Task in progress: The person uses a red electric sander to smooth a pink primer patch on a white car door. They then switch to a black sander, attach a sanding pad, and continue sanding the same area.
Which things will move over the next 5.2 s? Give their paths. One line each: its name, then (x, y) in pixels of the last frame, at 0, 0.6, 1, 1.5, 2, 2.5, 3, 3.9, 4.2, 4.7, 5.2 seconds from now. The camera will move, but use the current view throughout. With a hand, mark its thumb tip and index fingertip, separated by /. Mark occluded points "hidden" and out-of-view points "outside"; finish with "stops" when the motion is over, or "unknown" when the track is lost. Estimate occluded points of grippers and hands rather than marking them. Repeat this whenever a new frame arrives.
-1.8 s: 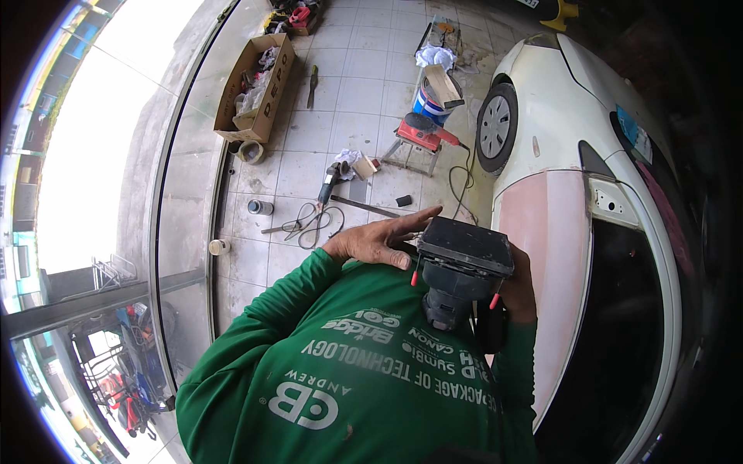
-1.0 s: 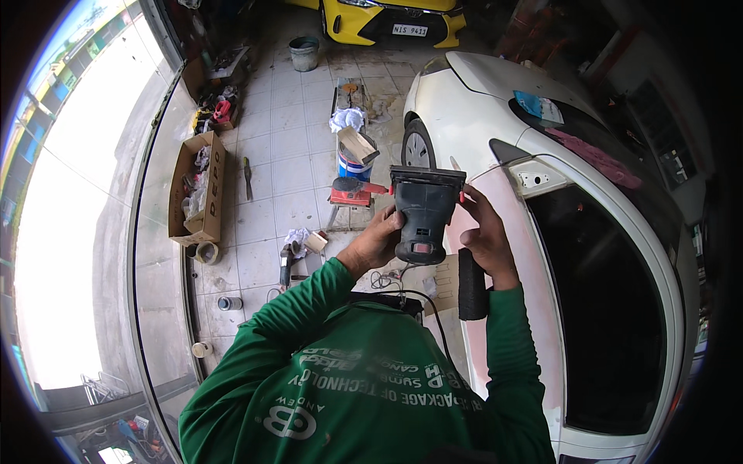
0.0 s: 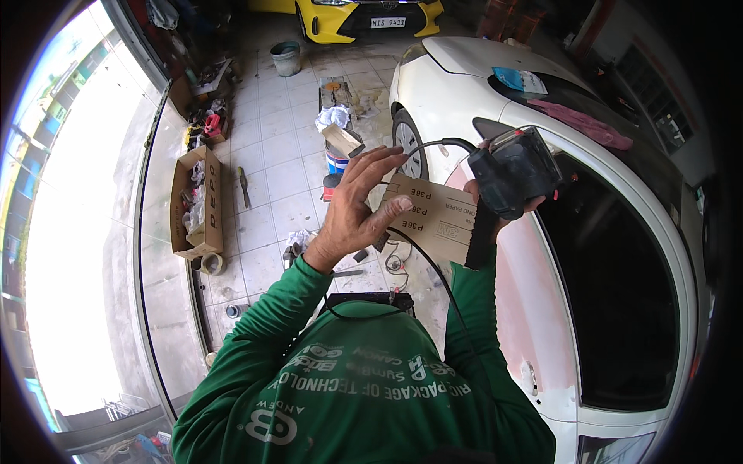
black palm sander: (514, 172) (527, 153) (511, 151) (482, 162) (460, 241) (399, 268) (391, 295) (406, 305) (405, 284) (393, 269) (395, 273)
P36 sandpaper sheet: (437, 218) (441, 192) (415, 183) (404, 205) (298, 183) (330, 185) (349, 257) (422, 268) (413, 248) (387, 241) (369, 211)
left hand: (415, 209)/(406, 167) (446, 285)/(442, 237) (428, 235)/(427, 219) (429, 259)/(423, 224) (297, 216)/(290, 201) (275, 187)/(296, 177) (366, 235)/(412, 252) (391, 281)/(416, 259) (375, 275)/(399, 246) (356, 233)/(354, 255) (348, 235)/(338, 232)
right hand: (544, 201)/(512, 143) (567, 193)/(539, 133) (555, 190)/(520, 129) (524, 192)/(484, 135) (504, 262)/(456, 184) (404, 302)/(407, 222) (383, 318)/(385, 237) (417, 303)/(428, 243) (399, 285)/(421, 234) (380, 273)/(422, 222) (387, 268)/(416, 228)

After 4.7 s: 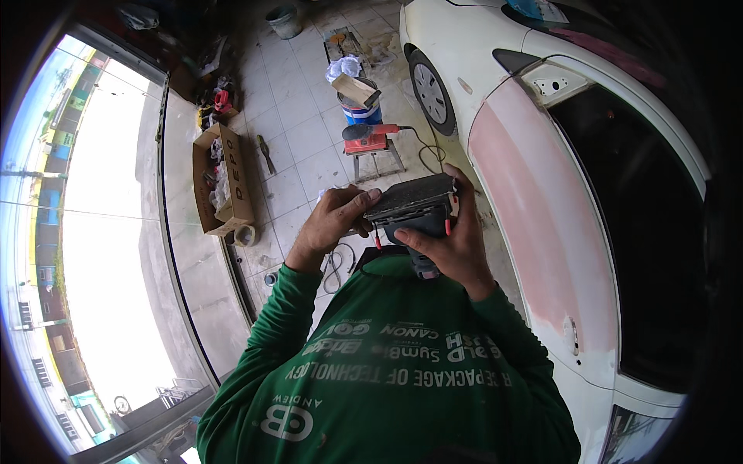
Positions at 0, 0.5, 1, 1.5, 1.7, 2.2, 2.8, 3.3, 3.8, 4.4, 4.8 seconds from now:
black palm sander: (418, 227) (422, 229) (426, 229) (424, 230) (423, 227) (394, 203) (394, 222) (397, 224) (393, 221) (392, 228) (390, 231)
P36 sandpaper sheet: (410, 194) (384, 162) (396, 171) (394, 170) (394, 164) (372, 130) (376, 155) (376, 156) (373, 164) (373, 174) (373, 180)
left hand: (373, 189)/(376, 212) (363, 192)/(352, 191) (375, 195)/(361, 201) (377, 200)/(361, 202) (378, 200)/(361, 197) (345, 155)/(331, 142) (344, 184)/(335, 182) (348, 183)/(340, 182) (350, 194)/(339, 201) (356, 195)/(352, 200) (351, 201)/(345, 183)
right hand: (403, 233)/(447, 169) (412, 225)/(442, 176) (416, 219)/(440, 179) (414, 219)/(438, 181) (414, 219)/(437, 179) (409, 206)/(422, 169) (427, 209)/(430, 164) (435, 171)/(433, 161) (415, 194)/(417, 158) (413, 190)/(390, 169) (415, 201)/(391, 178)

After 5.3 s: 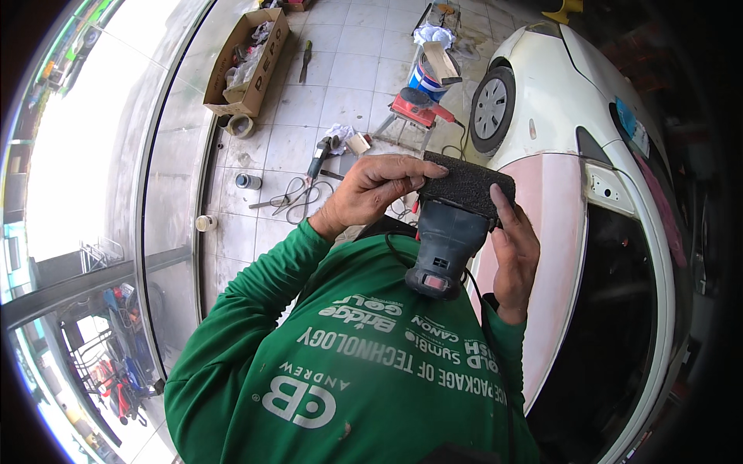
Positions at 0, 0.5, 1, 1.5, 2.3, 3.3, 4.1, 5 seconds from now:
black palm sander: (449, 240) (452, 232) (450, 233) (451, 228) (448, 228) (447, 232) (452, 229) (433, 212)
P36 sandpaper sheet: (468, 187) (470, 174) (470, 173) (470, 174) (471, 172) (469, 180) (468, 176) (443, 153)
left hand: (415, 185)/(438, 172) (414, 183)/(442, 169) (408, 186)/(438, 170) (407, 198)/(437, 163) (398, 198)/(431, 172) (401, 203)/(436, 175) (407, 183)/(433, 145) (421, 164)/(418, 125)
right hand: (501, 227)/(505, 182) (506, 216)/(502, 190) (505, 208)/(509, 205) (508, 204)/(510, 202) (510, 212)/(515, 204) (492, 224)/(509, 206) (509, 196)/(512, 194) (435, 220)/(470, 167)

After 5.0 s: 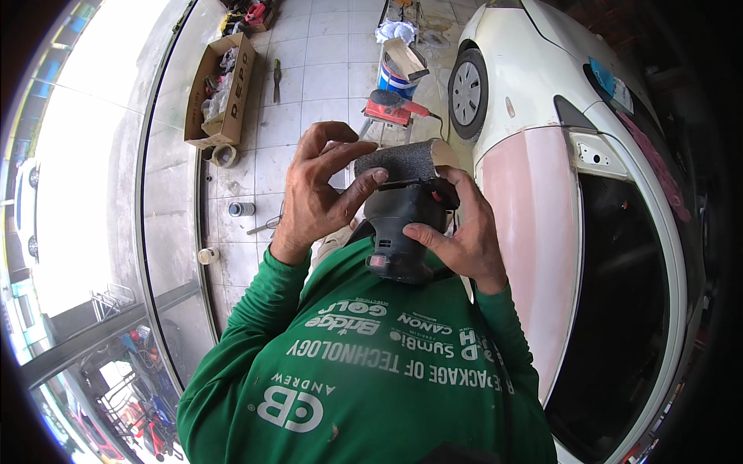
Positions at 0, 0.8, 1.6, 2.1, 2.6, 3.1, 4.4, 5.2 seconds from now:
black palm sander: (403, 223) (404, 225) (381, 167) (425, 202) (399, 260) (414, 296) (386, 256) (374, 246)
P36 sandpaper sheet: (404, 161) (427, 181) (432, 133) (460, 164) (412, 223) (396, 262) (382, 204) (376, 201)
left hand: (383, 177)/(373, 139) (386, 187)/(393, 164) (360, 149)/(380, 142) (385, 178)/(380, 163) (406, 221)/(422, 198) (446, 214)/(444, 204) (349, 223)/(365, 240) (359, 226)/(364, 227)
right hand: (407, 230)/(437, 168) (443, 239)/(449, 192) (430, 187)/(420, 162) (460, 191)/(444, 182) (411, 248)/(406, 242) (419, 280)/(411, 273) (396, 226)/(384, 225) (387, 227)/(390, 222)

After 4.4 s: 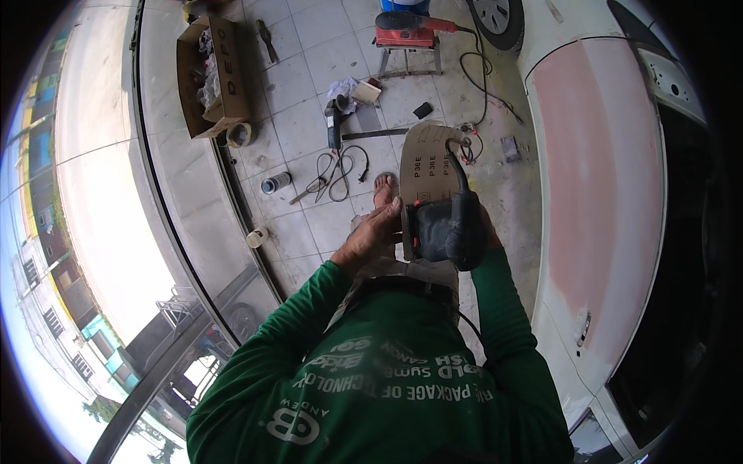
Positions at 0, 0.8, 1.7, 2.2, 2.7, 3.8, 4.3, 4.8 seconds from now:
black palm sander: (447, 230) (427, 214) (405, 159) (367, 132) (375, 131) (418, 92) (410, 94) (408, 100)
P36 sandpaper sheet: (430, 162) (417, 154) (388, 124) (338, 112) (347, 114) (395, 91) (389, 94) (389, 101)
small black sanding block: (423, 110) (423, 110) (423, 110) (423, 110) (423, 110) (423, 110) (423, 110) (400, 117)
left hand: (392, 197)/(418, 207) (406, 189)/(412, 185) (386, 143)/(391, 142) (348, 130)/(357, 125) (358, 131)/(363, 129) (402, 93)/(401, 96) (402, 96)/(402, 101) (400, 123)/(395, 117)
right hand: (455, 193)/(438, 190) (442, 188)/(444, 174) (444, 175)/(446, 172) (426, 108)/(435, 99) (406, 103)/(413, 99) (422, 116)/(426, 95) (412, 113)/(416, 92) (415, 109)/(415, 90)

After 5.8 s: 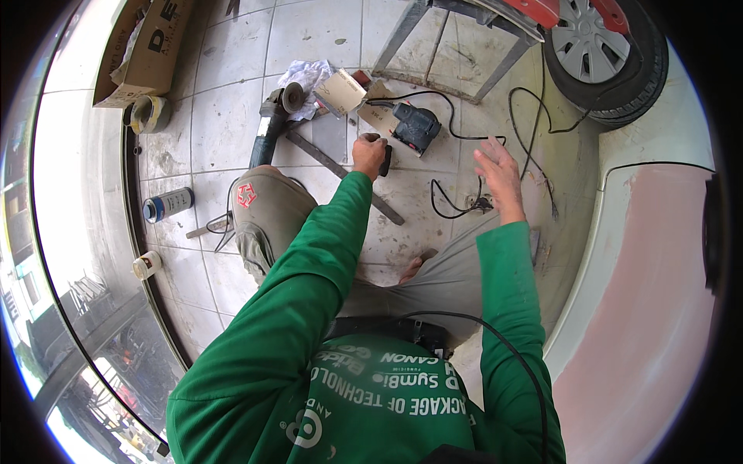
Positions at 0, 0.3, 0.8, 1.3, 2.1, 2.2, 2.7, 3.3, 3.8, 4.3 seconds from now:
long flat metal strip: (341, 173) (341, 173) (341, 173) (341, 173) (341, 173) (341, 173) (341, 173) (376, 209) (362, 145) (398, 123)
left hand: (386, 141)/(380, 137) (406, 135)/(403, 132) (419, 122)/(418, 106) (378, 117)/(374, 104) (374, 110)/(373, 99) (355, 96)/(358, 84) (324, 164)/(329, 149) (316, 214)/(315, 203) (339, 177)/(335, 171) (377, 160)/(380, 142)
right hand: (477, 151)/(489, 137) (482, 161)/(495, 149) (465, 169)/(474, 155) (465, 169)/(475, 153) (413, 154)/(422, 122) (413, 156)/(422, 123) (419, 159)/(425, 122) (419, 157)/(426, 123) (420, 152)/(426, 124) (418, 162)/(425, 129)

